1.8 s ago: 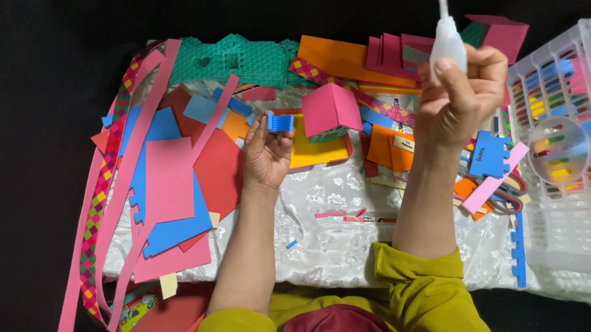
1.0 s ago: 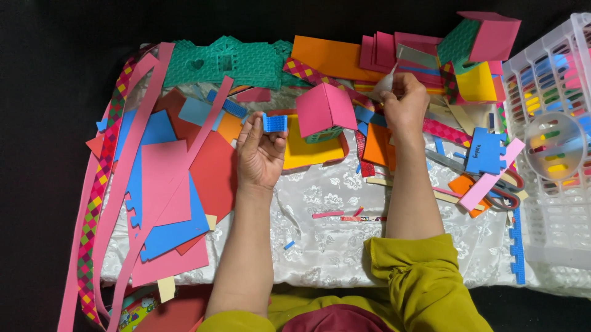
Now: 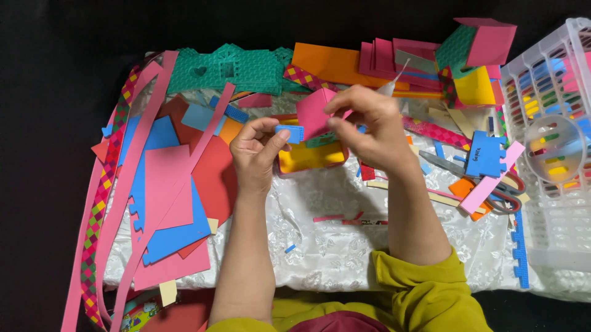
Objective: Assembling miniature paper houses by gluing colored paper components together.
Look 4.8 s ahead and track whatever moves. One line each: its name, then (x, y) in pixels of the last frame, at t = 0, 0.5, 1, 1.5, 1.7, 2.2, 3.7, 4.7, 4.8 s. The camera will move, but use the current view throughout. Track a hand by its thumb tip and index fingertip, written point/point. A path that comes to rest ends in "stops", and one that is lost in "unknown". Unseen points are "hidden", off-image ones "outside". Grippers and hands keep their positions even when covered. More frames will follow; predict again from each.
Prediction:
small blue foam strip: (290, 134) (289, 141) (289, 147) (298, 151) (299, 150) (308, 151) (317, 158) stops
left hand: (287, 133)/(276, 123) (300, 141)/(289, 132) (295, 147)/(292, 140) (307, 151)/(300, 142) (310, 150)/(301, 141) (309, 161)/(307, 140) (312, 165)/(316, 153) stops
right hand: (329, 121)/(326, 110) (305, 146)/(300, 138) (314, 153)/(288, 135) (317, 160)/(296, 139) (313, 163)/(297, 141) (321, 156)/(305, 142) (326, 165)/(321, 159) stops

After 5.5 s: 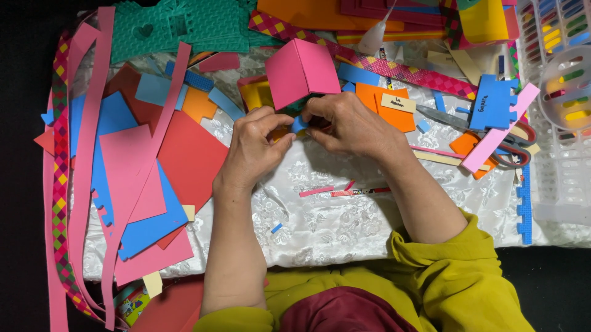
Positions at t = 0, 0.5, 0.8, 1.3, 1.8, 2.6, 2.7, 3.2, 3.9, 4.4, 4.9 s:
left hand: (292, 137)/(294, 123) (281, 142)/(283, 131) (283, 146)/(280, 137) (285, 139)/(282, 140) (290, 141)/(291, 129) (287, 140)/(289, 141) stops
right hand: (311, 130)/(309, 124) (319, 138)/(306, 121) (307, 133)/(296, 123) (302, 134)/(294, 131) (305, 134)/(291, 126) (312, 128)/(296, 118) (312, 129)/(296, 119) (314, 127)/(297, 120) (318, 131)/(299, 120) (312, 133)/(299, 118) (305, 133)/(301, 129)

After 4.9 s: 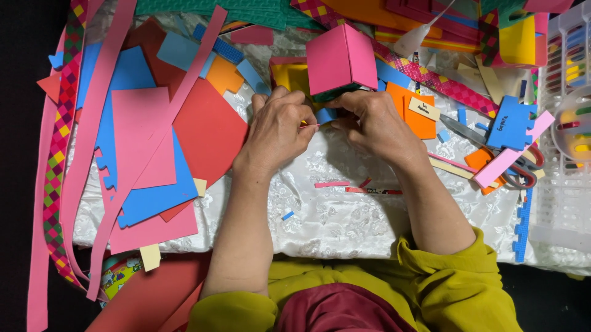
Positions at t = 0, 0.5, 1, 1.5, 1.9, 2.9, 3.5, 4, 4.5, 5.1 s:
small blue foam strip: (326, 115) (325, 114) (326, 113) (330, 110) (330, 110) (330, 110) (330, 110) (333, 102) stops
miniature house with pink roof and fenced yellow base: (334, 75) (334, 75) (334, 75) (334, 75) (334, 75) (334, 75) (334, 75) (335, 65) (334, 62) (331, 64)
left hand: (309, 125)/(311, 128) (310, 125)/(311, 128) (309, 126)/(310, 126) (310, 128)/(313, 124) (312, 130)/(313, 126) (306, 128)/(316, 105) (313, 125)/(314, 124) (319, 119)/(315, 117) stops
right hand: (334, 122)/(331, 117) (334, 119)/(333, 117) (347, 129)/(336, 106) (355, 124)/(351, 121) (350, 122)/(348, 120) (344, 118)/(348, 116) (344, 115)/(345, 116) (365, 108)/(369, 103) (396, 69)/(454, 20) (414, 62)/(413, 42)

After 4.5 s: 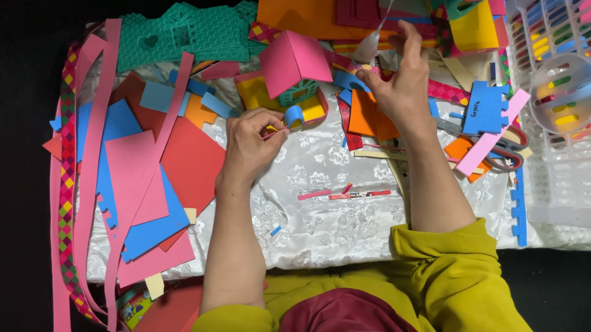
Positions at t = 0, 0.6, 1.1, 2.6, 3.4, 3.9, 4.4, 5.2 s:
white glue bottle with thin nozzle: (368, 48) (368, 57) (386, 96) (341, 44) (317, 69) (315, 73) (310, 83) (310, 87)
small blue foam strip: (294, 115) (294, 116) (292, 115) (291, 101) (295, 107) (296, 109) (289, 115) (289, 116)
miniature house with pink roof and fenced yellow base: (291, 82) (290, 84) (288, 84) (296, 98) (295, 109) (297, 111) (292, 117) (292, 118)
left hand: (285, 131)/(280, 130) (287, 132)/(286, 131) (285, 132)/(283, 132) (263, 125)/(260, 119) (268, 126)/(265, 121) stops
right hand: (360, 76)/(399, 23) (373, 67)/(366, 50) (383, 116)/(371, 86) (321, 65)/outside (303, 92)/(305, 32) (304, 96)/(302, 41) (307, 103)/(296, 58) (302, 105)/(295, 63)

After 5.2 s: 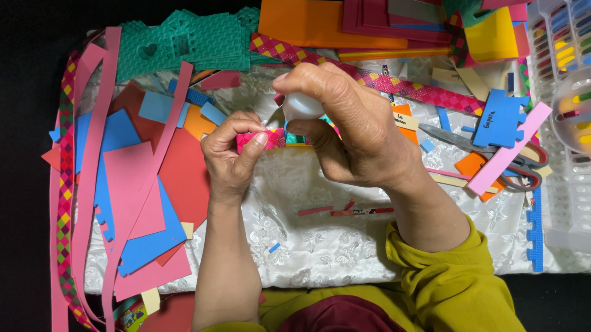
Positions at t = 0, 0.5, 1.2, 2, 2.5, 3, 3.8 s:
white glue bottle with thin nozzle: (303, 106) (305, 105) (359, 38) (351, 44) (349, 45) (347, 45) (361, 43)
small blue foam strip: (286, 132) (288, 131) (297, 119) stops
miniature house with pink roof and fenced yellow base: (291, 132) (291, 132) (307, 114) stops
left hand: (265, 139)/(264, 134) (267, 140)/(264, 134) (271, 140)/(268, 136) (278, 139)/(272, 137) (281, 138)/(270, 139) (283, 138)/(266, 142) (326, 153)/(287, 122)
right hand: (296, 123)/(283, 86) (304, 122)/(287, 84) (370, 32)/(380, 4) (352, 45)/(373, 10) (348, 47)/(370, 11) (346, 48)/(367, 11) (370, 40)/(384, 9)

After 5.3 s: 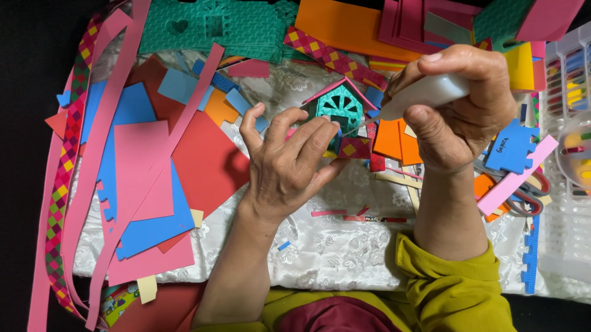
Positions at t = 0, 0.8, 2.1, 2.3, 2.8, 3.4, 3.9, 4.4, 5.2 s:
white glue bottle with thin nozzle: (425, 95) (418, 97) hidden hidden hidden (439, 80) (520, 8) (426, 46) (412, 67)
small blue foam strip: (336, 132) (338, 131) (336, 130) (334, 127) (336, 129) (337, 129) (330, 130) (335, 136) (323, 207)
miniature house with pink roof and fenced yellow base: (339, 119) (339, 119) (337, 118) (336, 116) (336, 116) (337, 118) (339, 124) (343, 131) (333, 173)
left hand: (345, 155)/(335, 122) (345, 155)/(337, 126) (347, 155)/(334, 123) (347, 153)/(332, 122) (346, 154)/(334, 123) (344, 153)/(336, 126) (344, 171)/(328, 117) (325, 183)/(320, 111) (302, 187)/(295, 102)
right hand: (410, 108)/(440, 67) (401, 113)/(430, 71) (383, 131)/(384, 117) (376, 142)/(369, 133) (359, 145)/(354, 136) (419, 111)/(412, 65) (538, 15)/(566, 10) (415, 64)/(426, 39) (412, 86)/(426, 69)

